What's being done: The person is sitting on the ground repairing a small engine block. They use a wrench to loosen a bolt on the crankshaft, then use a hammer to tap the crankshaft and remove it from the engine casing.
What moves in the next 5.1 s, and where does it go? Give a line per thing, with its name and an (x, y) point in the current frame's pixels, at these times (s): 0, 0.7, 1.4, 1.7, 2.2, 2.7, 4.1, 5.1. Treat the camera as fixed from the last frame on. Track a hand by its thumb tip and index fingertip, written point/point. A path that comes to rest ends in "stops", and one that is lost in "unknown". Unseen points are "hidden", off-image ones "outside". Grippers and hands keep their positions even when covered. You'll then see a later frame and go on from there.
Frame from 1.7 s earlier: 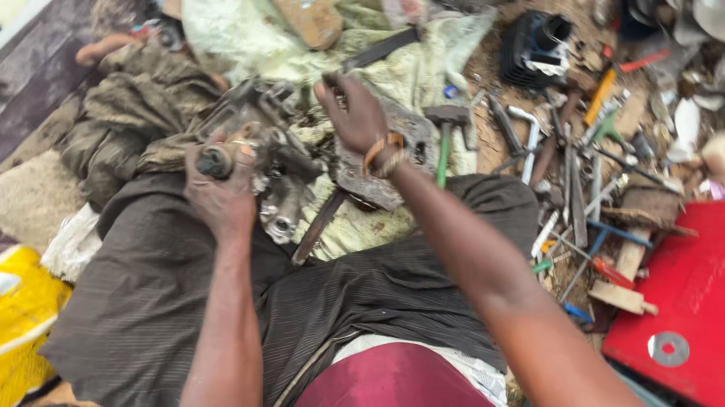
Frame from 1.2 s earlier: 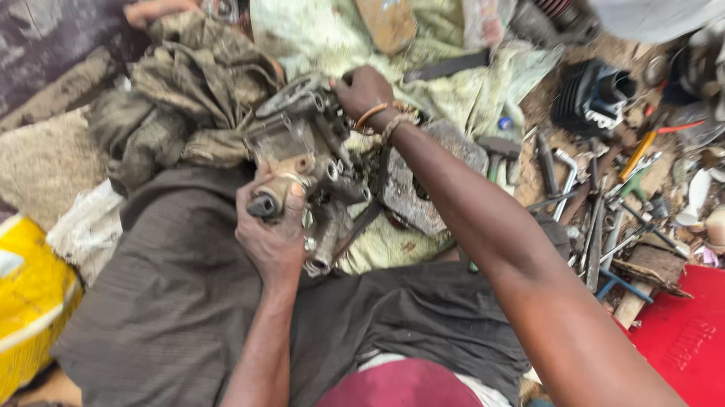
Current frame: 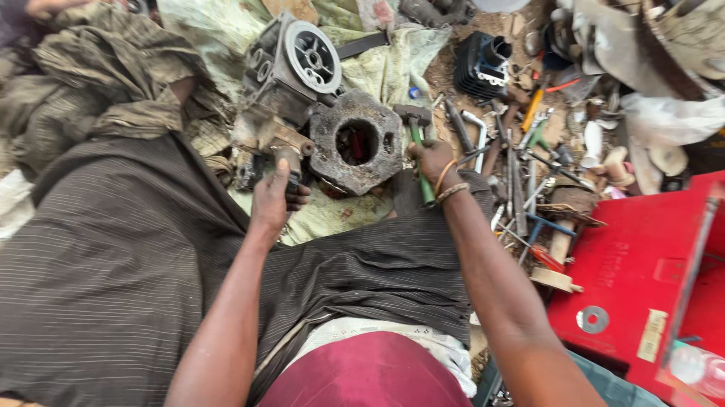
green-handled hammer: (418, 145) (383, 170) (351, 125) (377, 159) (419, 135) (423, 184) (370, 229) (371, 228)
rusty flat metal bar: (292, 193) (292, 193) (292, 193) (292, 193) (292, 193) (292, 193) (292, 193) (275, 128)
left hand: (280, 165)/(295, 184) (278, 159)/(297, 194) (278, 157)/(296, 187) (278, 159)/(298, 187) (281, 144)/(305, 175) (326, 122)/(353, 139) (278, 208)/(264, 200) (252, 165)/(235, 143)
right hand: (409, 142)/(412, 144) (385, 178)/(399, 173) (362, 142)/(378, 134) (371, 157)/(392, 148) (430, 143)/(431, 169) (423, 188)/(413, 205) (364, 220)/(365, 230) (357, 222)/(363, 230)

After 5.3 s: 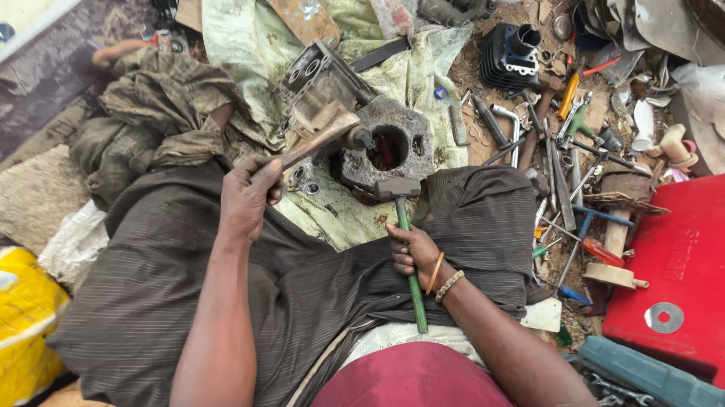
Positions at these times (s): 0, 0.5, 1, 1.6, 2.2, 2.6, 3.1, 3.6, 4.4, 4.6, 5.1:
green-handled hammer: (404, 226) (431, 198) (430, 137) (406, 134) (432, 136) (421, 142) (417, 132) (442, 150) (399, 263) (375, 262) (378, 277)
rusty flat metal bar: (312, 144) (319, 145) (324, 148) (320, 154) (330, 143) (338, 144) (333, 154) (333, 149) (343, 250) (314, 257) (306, 257)
left hand: (280, 158)/(281, 159) (294, 169)/(282, 177) (298, 168)/(280, 183) (303, 168)/(284, 184) (306, 166)/(287, 180) (310, 167)/(292, 183) (306, 167)/(286, 185) (306, 170)/(287, 189) (320, 242)/(300, 241) (302, 247)/(288, 240) (272, 217)/(257, 228)
right hand: (391, 225)/(395, 231) (420, 195)/(419, 210) (414, 142)/(426, 134) (409, 132)/(422, 129) (407, 131)/(422, 130) (400, 141)/(419, 130) (412, 131)/(421, 128) (410, 133)/(412, 122) (373, 257)/(383, 267) (374, 287)/(376, 265) (619, 290)/(623, 286)

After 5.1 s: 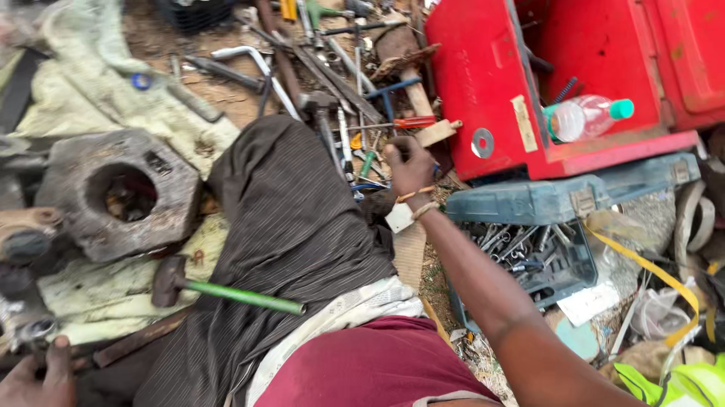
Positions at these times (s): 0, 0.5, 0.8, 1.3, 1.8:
grey metal engine casing with crankshaft: (20, 243) (20, 243) (20, 243) (20, 243) outside
left hand: (61, 340)/(62, 360) (105, 326)/(93, 346) (18, 368)/(33, 374) outside (42, 259)/outside
right hand: (384, 146)/(387, 140) (372, 166)/(384, 141) (400, 140)/(404, 118) (367, 132)/(369, 116) (395, 143)/(394, 131)

